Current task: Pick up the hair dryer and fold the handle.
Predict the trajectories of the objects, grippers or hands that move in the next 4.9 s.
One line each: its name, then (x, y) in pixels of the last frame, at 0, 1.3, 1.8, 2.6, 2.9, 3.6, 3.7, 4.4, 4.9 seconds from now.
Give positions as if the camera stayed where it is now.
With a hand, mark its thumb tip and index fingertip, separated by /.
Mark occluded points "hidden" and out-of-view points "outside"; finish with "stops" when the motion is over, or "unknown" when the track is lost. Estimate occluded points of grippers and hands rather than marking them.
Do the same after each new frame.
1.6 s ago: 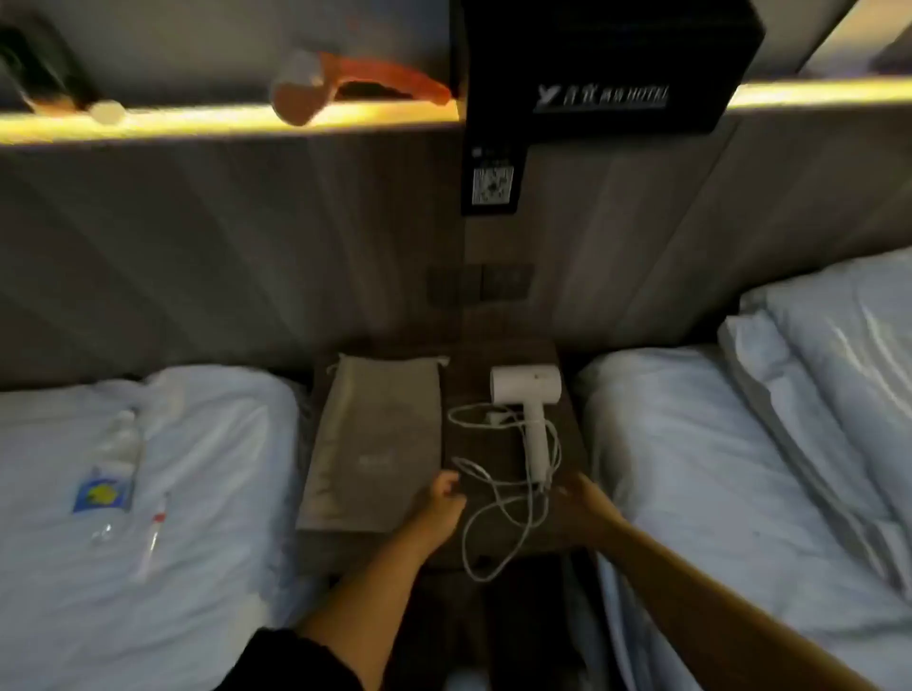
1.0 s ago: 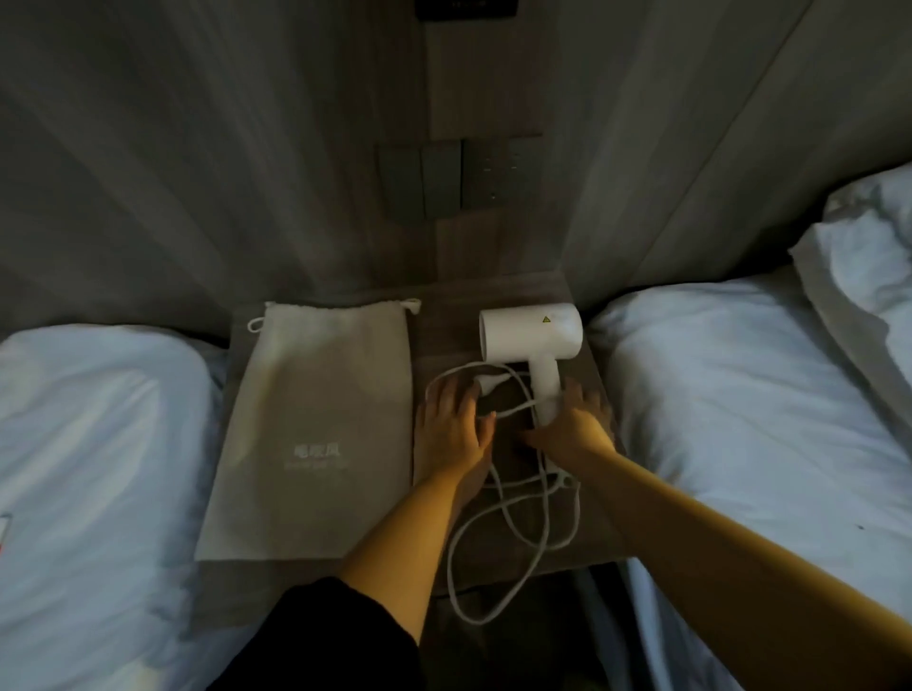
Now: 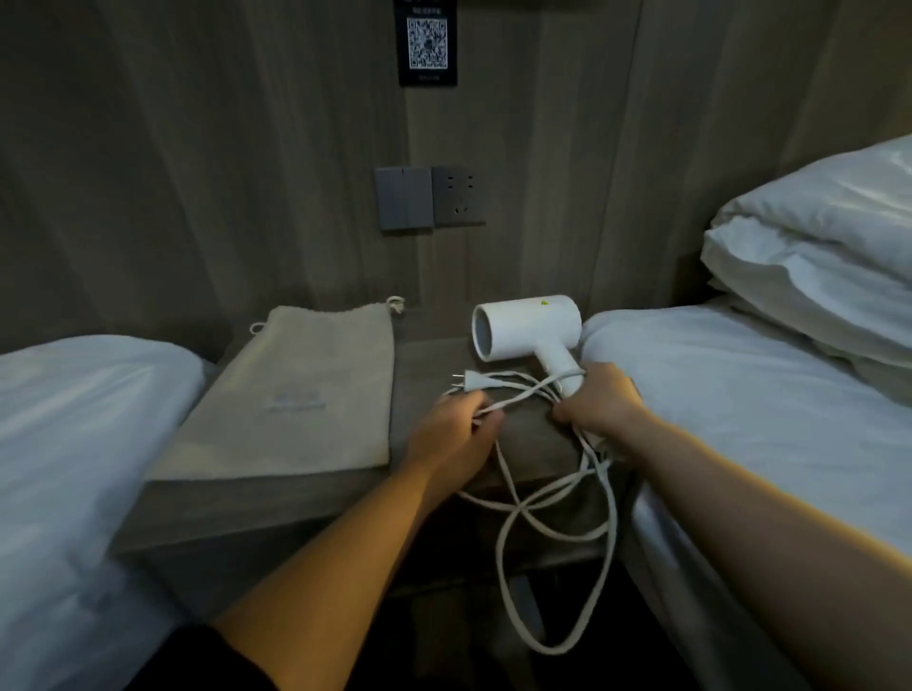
white hair dryer with power cord: (542, 339) (420, 510) (433, 533) (445, 577) (448, 553) (439, 521) (443, 519) (432, 574) (493, 579)
left hand: (498, 406)/(494, 413) (392, 551)/(367, 508) (415, 578)/(362, 493) (427, 606)/(394, 521) (437, 571)/(404, 498) (432, 537)/(392, 486) (438, 534)/(398, 483) (415, 539)/(380, 498) (441, 554)/(400, 476)
right hand: (554, 417)/(571, 394) (665, 564)/(668, 577) (727, 568)/(715, 534) (592, 566)/(580, 603) (532, 573)/(548, 618) (522, 526)/(545, 596) (521, 525)/(545, 598) (505, 548)/(532, 610) (533, 544)/(596, 602)

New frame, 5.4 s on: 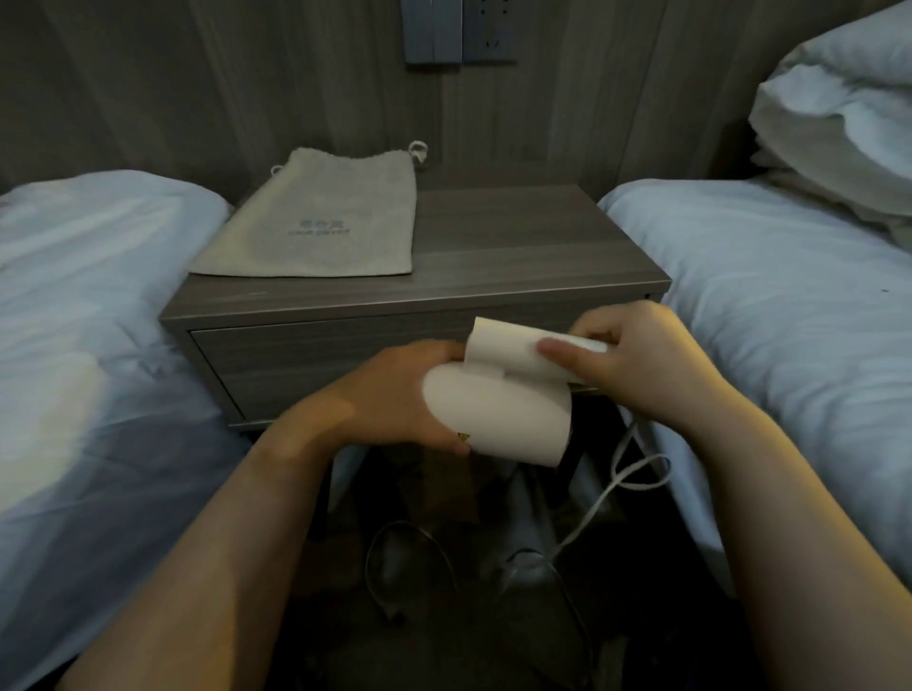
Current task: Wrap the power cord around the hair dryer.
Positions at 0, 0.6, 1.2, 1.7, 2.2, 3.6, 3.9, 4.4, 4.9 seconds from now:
white hair dryer with power cord: (510, 396) (470, 316) (429, 277) (491, 333) (454, 268) (520, 434) (526, 383) (493, 299) (517, 337)
left hand: (471, 443)/(490, 355) (428, 344)/(443, 312) (390, 303)/(406, 291) (458, 352)/(462, 331) (440, 289)/(424, 285) (476, 460)/(503, 400) (479, 425)/(496, 367) (478, 332)/(464, 314) (500, 319)/(418, 221)
right hand: (538, 340)/(569, 366) (576, 346)/(559, 338) (589, 356)/(577, 358) (584, 322)/(565, 320) (491, 420)/(483, 407) (575, 362)/(585, 365) (544, 341)/(508, 339) (579, 330)/(509, 326) (549, 323)/(527, 351)

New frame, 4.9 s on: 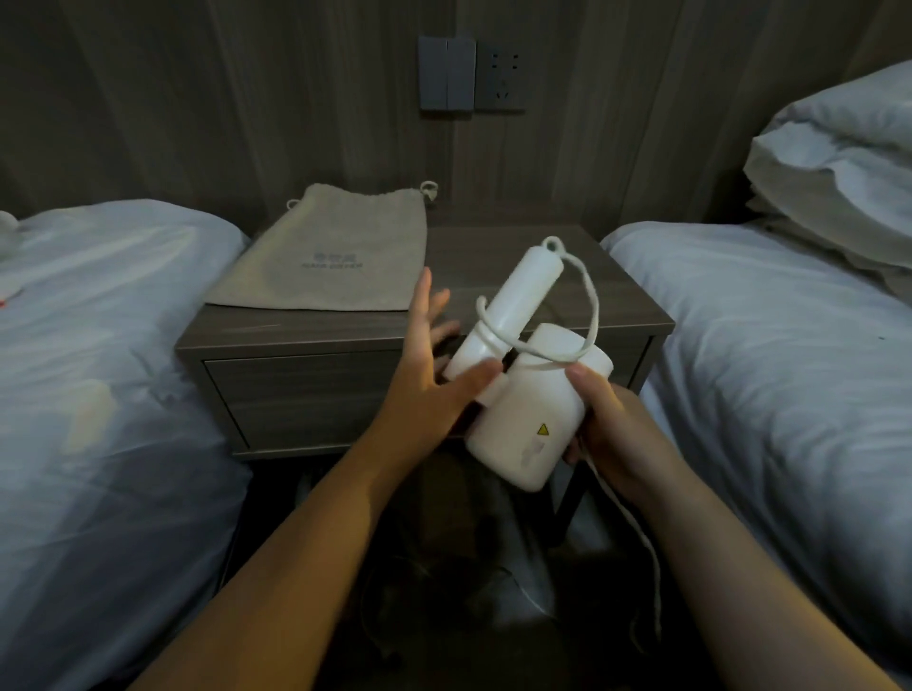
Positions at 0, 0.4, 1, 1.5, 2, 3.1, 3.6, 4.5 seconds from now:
white hair dryer with power cord: (527, 378) (545, 370) (515, 381) (514, 354) (497, 348) (568, 498) (562, 510) (521, 381)
left hand: (514, 362)/(434, 264) (534, 412)/(502, 323) (522, 402)/(429, 309) (526, 399)/(426, 276) (506, 399)/(446, 263) (535, 544)/(573, 396) (532, 544)/(577, 412) (517, 410)/(470, 319)
right hand: (558, 364)/(535, 389) (575, 349)/(545, 376) (534, 375)/(531, 409) (554, 346)/(533, 403) (543, 433)/(546, 447) (601, 388)/(588, 393) (571, 410)/(587, 441) (567, 412)/(573, 448)

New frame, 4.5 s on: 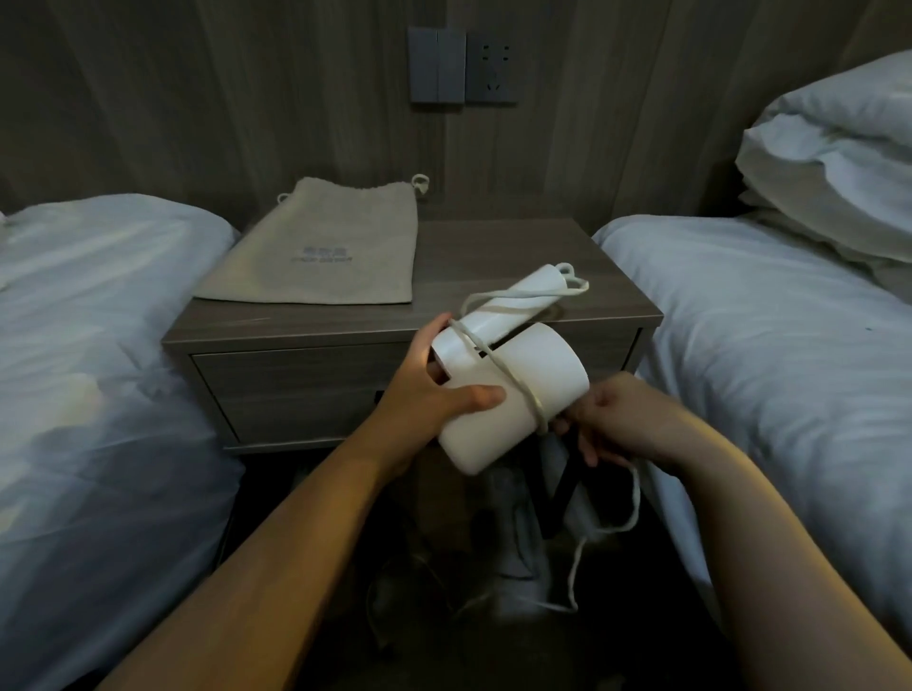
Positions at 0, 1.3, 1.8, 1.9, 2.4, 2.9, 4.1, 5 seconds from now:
white hair dryer with power cord: (509, 373) (510, 399) (500, 446) (508, 459) (540, 490) (539, 506) (491, 357) (487, 356)
left hand: (504, 401)/(458, 312) (512, 452)/(493, 317) (479, 494)/(510, 370) (486, 506)/(519, 381) (512, 538)/(549, 403) (507, 539)/(551, 406) (475, 379)/(431, 305) (487, 376)/(424, 289)
right hand: (555, 404)/(561, 440) (544, 429)/(549, 433) (558, 412)/(536, 407) (561, 397)/(588, 387) (577, 390)/(574, 384) (554, 409)/(574, 423) (544, 354)/(539, 417) (530, 388)/(546, 445)

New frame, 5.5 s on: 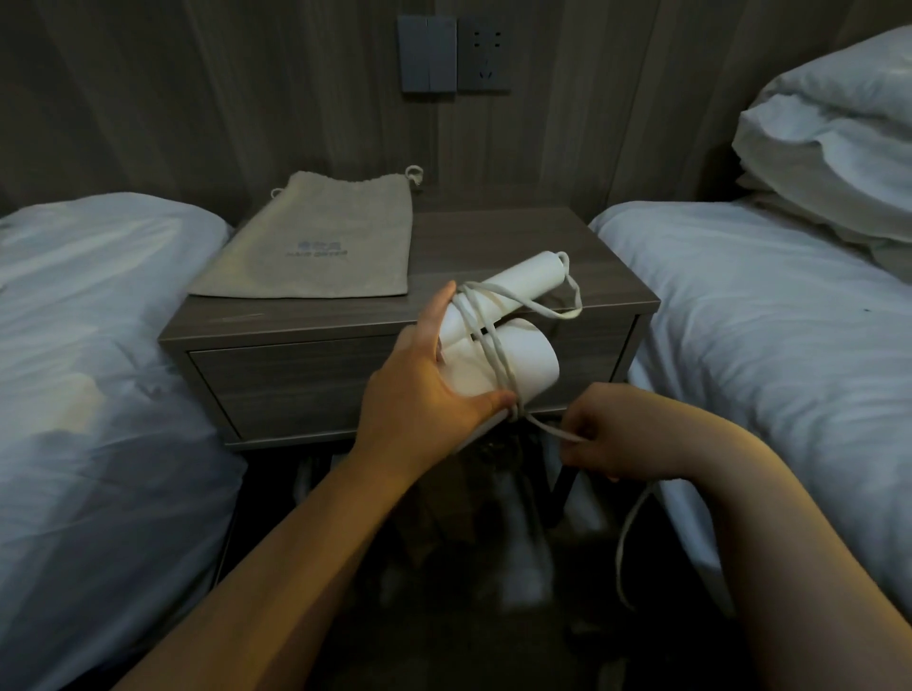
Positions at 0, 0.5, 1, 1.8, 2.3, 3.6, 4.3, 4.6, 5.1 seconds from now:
white hair dryer with power cord: (497, 350) (514, 422) (530, 477) (523, 488) (503, 484) (498, 356) (475, 361) (462, 352) (466, 389)
left hand: (519, 399)/(456, 277) (519, 467)/(513, 333) (517, 516)/(546, 381) (500, 518)/(537, 391) (480, 509)/(518, 389) (488, 376)/(437, 292) (453, 332)/(430, 298) (439, 325)/(415, 302) (467, 357)/(443, 325)
right hand: (560, 450)/(582, 467) (528, 420)/(601, 398) (559, 405)/(576, 393) (546, 397)/(579, 400) (570, 398)/(562, 402) (519, 350)/(505, 371) (492, 378)/(502, 395) (481, 405)/(523, 445) (494, 424)/(537, 413)

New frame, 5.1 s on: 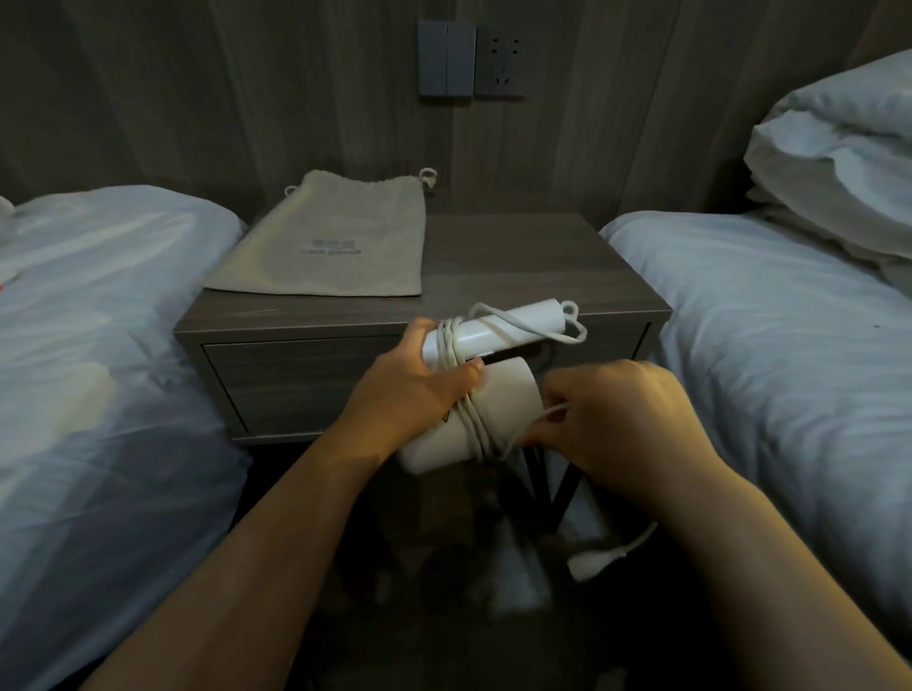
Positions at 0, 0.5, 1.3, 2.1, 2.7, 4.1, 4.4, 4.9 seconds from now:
white hair dryer with power cord: (480, 390) (498, 455) (523, 484) (543, 456) (551, 479) (532, 363) (539, 365) (529, 357)
left hand: (481, 359)/(457, 327) (512, 421)/(504, 393) (534, 429)/(539, 411) (514, 520)/(543, 366) (501, 523)/(560, 414) (505, 437)/(510, 323) (507, 431)/(523, 321) (526, 424)/(513, 307)
right hand: (508, 426)/(552, 417) (565, 409)/(588, 402) (543, 401)/(592, 420) (568, 372)/(615, 399) (582, 407)/(592, 427) (569, 361)/(566, 396) (577, 339)/(571, 362) (548, 369)/(535, 357)

